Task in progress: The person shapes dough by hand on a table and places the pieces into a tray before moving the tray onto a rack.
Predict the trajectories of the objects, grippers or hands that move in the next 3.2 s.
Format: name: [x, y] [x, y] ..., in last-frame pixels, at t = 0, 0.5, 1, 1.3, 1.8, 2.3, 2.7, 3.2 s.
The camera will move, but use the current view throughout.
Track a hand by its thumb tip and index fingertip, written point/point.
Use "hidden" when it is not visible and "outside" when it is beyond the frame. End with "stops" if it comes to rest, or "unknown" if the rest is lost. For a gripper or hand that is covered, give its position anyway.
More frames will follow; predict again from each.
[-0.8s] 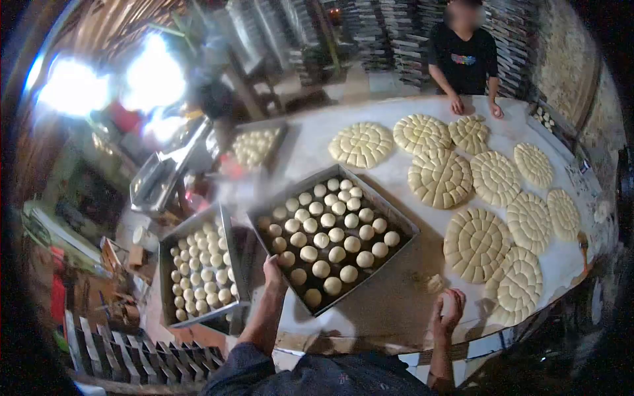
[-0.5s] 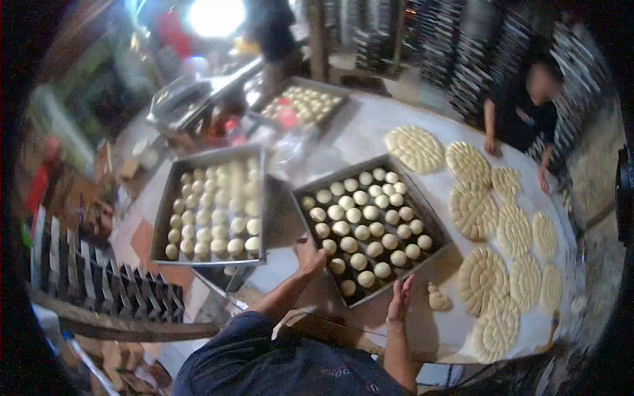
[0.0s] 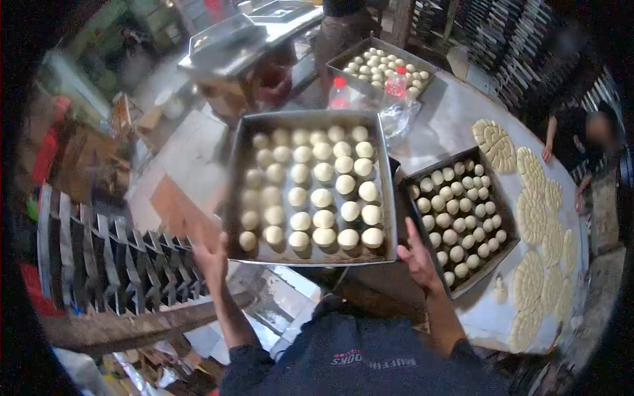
metal tray of dough balls: [309, 190] [348, 221] [469, 222] [473, 220] [473, 220] [473, 220] hidden hidden
metal tray of dough balls: [342, 207] [342, 207] [342, 207] [342, 207] [308, 198] [328, 229] [466, 240] [486, 220]
left hand: [225, 234]/[208, 224] [236, 289]/[233, 274] [403, 253]/[402, 244] [409, 256]/[410, 231] [259, 236]/[236, 237] [268, 284]/[264, 276] [400, 271]/[390, 256] [447, 222]/[432, 193]
right hand: [410, 247]/[417, 222] [418, 303]/[415, 294] [501, 291]/[497, 290] [510, 280]/[518, 271] [346, 249]/[367, 234] [385, 295]/[400, 253] [491, 305]/[500, 287] [504, 276]/[511, 265]

